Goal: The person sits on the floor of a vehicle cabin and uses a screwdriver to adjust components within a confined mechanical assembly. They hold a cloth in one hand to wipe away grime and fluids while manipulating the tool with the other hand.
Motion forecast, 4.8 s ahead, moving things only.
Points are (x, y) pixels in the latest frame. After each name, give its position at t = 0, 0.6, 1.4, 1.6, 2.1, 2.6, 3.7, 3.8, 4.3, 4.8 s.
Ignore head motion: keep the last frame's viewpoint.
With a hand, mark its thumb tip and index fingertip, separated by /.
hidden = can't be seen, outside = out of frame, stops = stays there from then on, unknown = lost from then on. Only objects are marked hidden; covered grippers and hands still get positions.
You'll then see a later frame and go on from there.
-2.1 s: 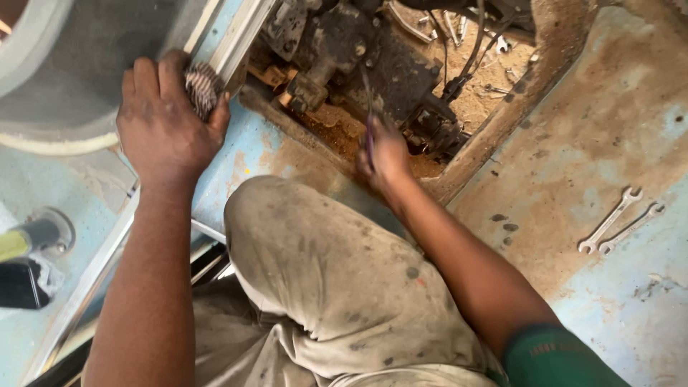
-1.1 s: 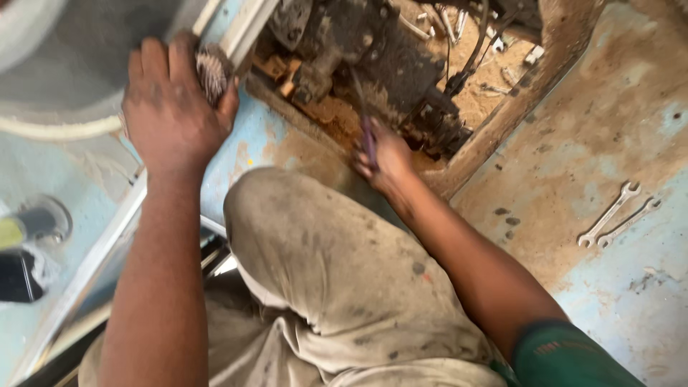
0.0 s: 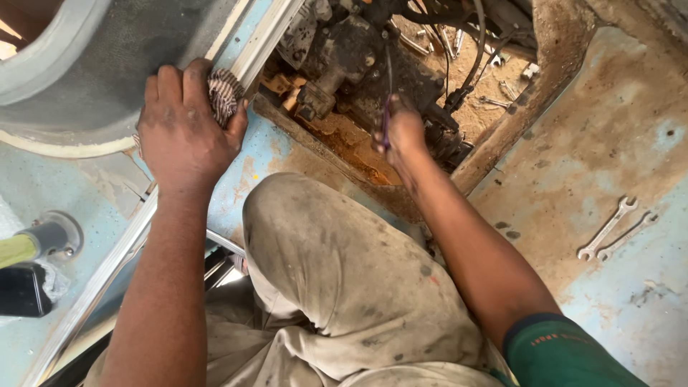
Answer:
purple-handled screwdriver: (388, 97) (385, 118) (405, 102) (416, 83) (420, 85) (400, 94) hidden hidden hidden hidden
striped cloth rag: (221, 95) (218, 100) (221, 95) (220, 91) (227, 108) (225, 106) (188, 129) (185, 124) (191, 119) (187, 128)
left hand: (237, 109)/(203, 74) (235, 107)/(200, 71) (241, 108)/(202, 65) (242, 108)/(197, 63) (244, 109)/(198, 73) (244, 114)/(193, 70) (233, 118)/(182, 79) (236, 119)/(184, 81) (240, 113)/(190, 78) (206, 110)/(196, 99)
right hand: (394, 105)/(385, 100) (389, 122)/(387, 116) (408, 118)/(409, 94) (418, 100)/(420, 79) (407, 86)/(406, 77) (397, 82)/(395, 68) (355, 64)/(361, 37) (352, 47)/(365, 24) (360, 57)/(368, 37) (360, 47)/(357, 38)

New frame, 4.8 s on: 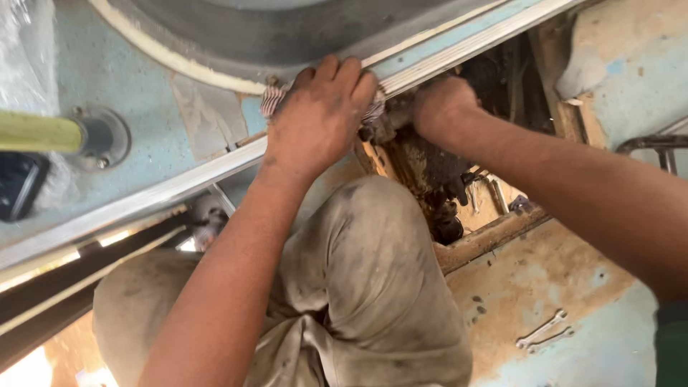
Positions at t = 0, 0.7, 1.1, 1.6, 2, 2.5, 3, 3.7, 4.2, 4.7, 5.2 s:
striped cloth rag: (323, 103) (321, 97) (332, 98) (333, 103) (336, 101) (340, 101) (340, 106) (343, 105) (346, 104) (343, 101) (342, 98)
left hand: (352, 101)/(356, 89) (352, 101)/(360, 77) (361, 95)/(365, 87) (363, 102)/(371, 88) (368, 101)/(375, 85) (370, 101)/(376, 87) (374, 98)/(379, 87) (375, 102)/(383, 86) (381, 101)/(386, 87) (376, 100)/(383, 83) (374, 98)/(380, 80)
right hand: (440, 121)/(434, 111) (433, 126)/(437, 125) (414, 131)/(417, 129) (403, 137)/(410, 127) (387, 139)/(391, 125) (431, 120)/(439, 105) (418, 107)/(417, 94) (413, 138)/(421, 137) (420, 134)/(428, 130) (428, 126)/(441, 123) (471, 119)/(465, 100)

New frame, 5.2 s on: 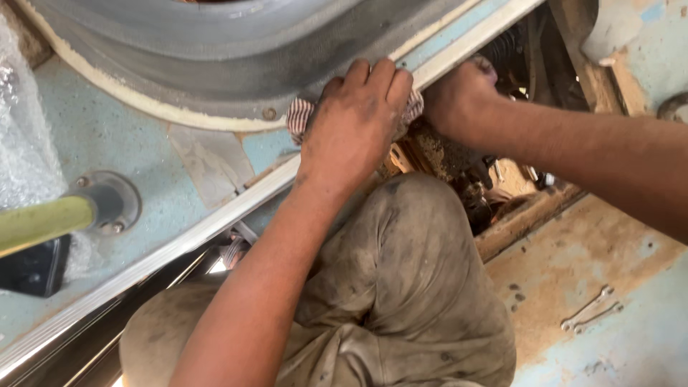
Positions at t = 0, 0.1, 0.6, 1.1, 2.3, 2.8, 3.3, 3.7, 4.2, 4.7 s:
purple-handled screwdriver: (484, 69) (502, 46) hidden hidden (505, 80) hidden hidden hidden hidden hidden
left hand: (386, 109)/(392, 92) (387, 109)/(392, 91) (389, 107)/(395, 89) (387, 103)/(393, 86) (382, 122)/(395, 100) (385, 132)/(395, 99) (387, 124)/(394, 97) (386, 113)/(390, 99) (389, 119)/(393, 97) (392, 116)/(396, 91)
right hand: (481, 112)/(473, 92) (486, 103)/(476, 81) (433, 107)/(441, 105) (454, 105)/(468, 100) (492, 93)/(497, 85) (473, 79)/(498, 81) (498, 33)/(500, 27) (500, 44)/(497, 33) (492, 76)/(482, 53) (504, 57)/(494, 36)

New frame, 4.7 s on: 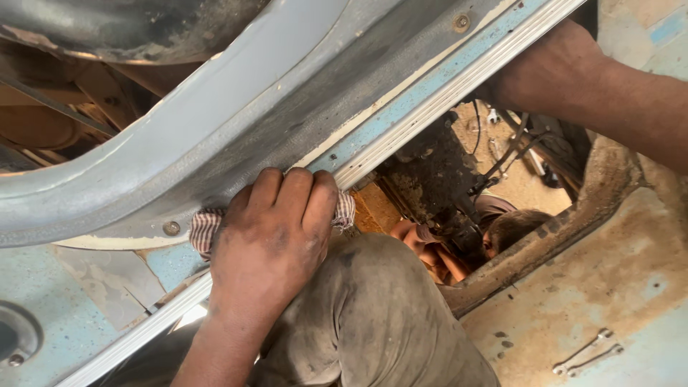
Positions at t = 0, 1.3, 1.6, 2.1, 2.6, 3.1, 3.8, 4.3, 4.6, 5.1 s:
striped cloth rag: (273, 221) (283, 231) (283, 234) (290, 218) (279, 230) (276, 232) (281, 227) (280, 238) (315, 216) (321, 220)
left hand: (320, 210)/(320, 184) (325, 218)/(325, 203) (320, 223)/(324, 210) (326, 210)/(327, 199) (320, 212)/(321, 206) (305, 205)/(313, 200) (318, 217)/(321, 210) (335, 240)/(322, 228) (316, 218)/(304, 208) (334, 228)/(312, 209)
right hand: (486, 74)/(473, 45) (466, 107)/(495, 93) (493, 106)/(500, 89) (467, 69)/(485, 55) (478, 97)/(474, 60) (473, 105)/(502, 113) (449, 124)/(457, 126) (443, 133)/(447, 132) (449, 153)/(465, 159) (458, 158)/(471, 138)

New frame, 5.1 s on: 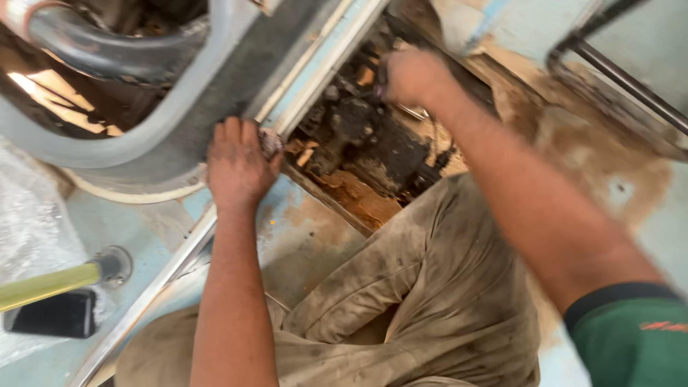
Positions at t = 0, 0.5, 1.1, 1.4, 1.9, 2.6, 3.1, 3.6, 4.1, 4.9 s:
purple-handled screwdriver: (381, 86) (388, 63) (342, 102) (351, 100) (357, 103) (364, 83) (353, 102) (350, 99) (342, 106) (350, 103)
striped cloth rag: (267, 143) (274, 141) (266, 129) (268, 129) stops
left hand: (284, 153)/(253, 132) (287, 153)/(260, 127) (278, 142)/(249, 119) stops
right hand: (380, 91)/(390, 75) (376, 70)/(384, 51) (335, 101)/(333, 94) (341, 104)/(335, 88) (342, 114)/(337, 94) (353, 91)/(355, 78) (354, 118)/(350, 99) (346, 113)/(337, 98) (344, 119)/(334, 112) (353, 115)/(343, 106)

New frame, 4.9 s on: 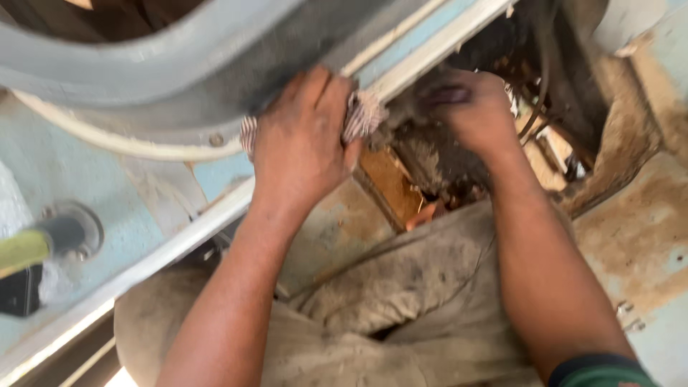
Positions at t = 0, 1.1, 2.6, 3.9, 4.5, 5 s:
purple-handled screwdriver: (443, 97) (481, 64) (496, 44) (352, 170) (375, 167) (328, 106)
striped cloth rag: (359, 116) (360, 116) (361, 113) (373, 231) (442, 93) (399, 113)
left hand: (355, 142)/(342, 94) (353, 139)/(342, 94) (361, 136)/(341, 99) (373, 186)/(371, 153) (392, 191)/(382, 163) (356, 120)/(358, 127)
right hand: (439, 113)/(432, 96) (470, 65)/(469, 55) (475, 42)/(477, 35) (376, 245)/(408, 175) (451, 123)/(444, 96) (412, 113)/(418, 105)

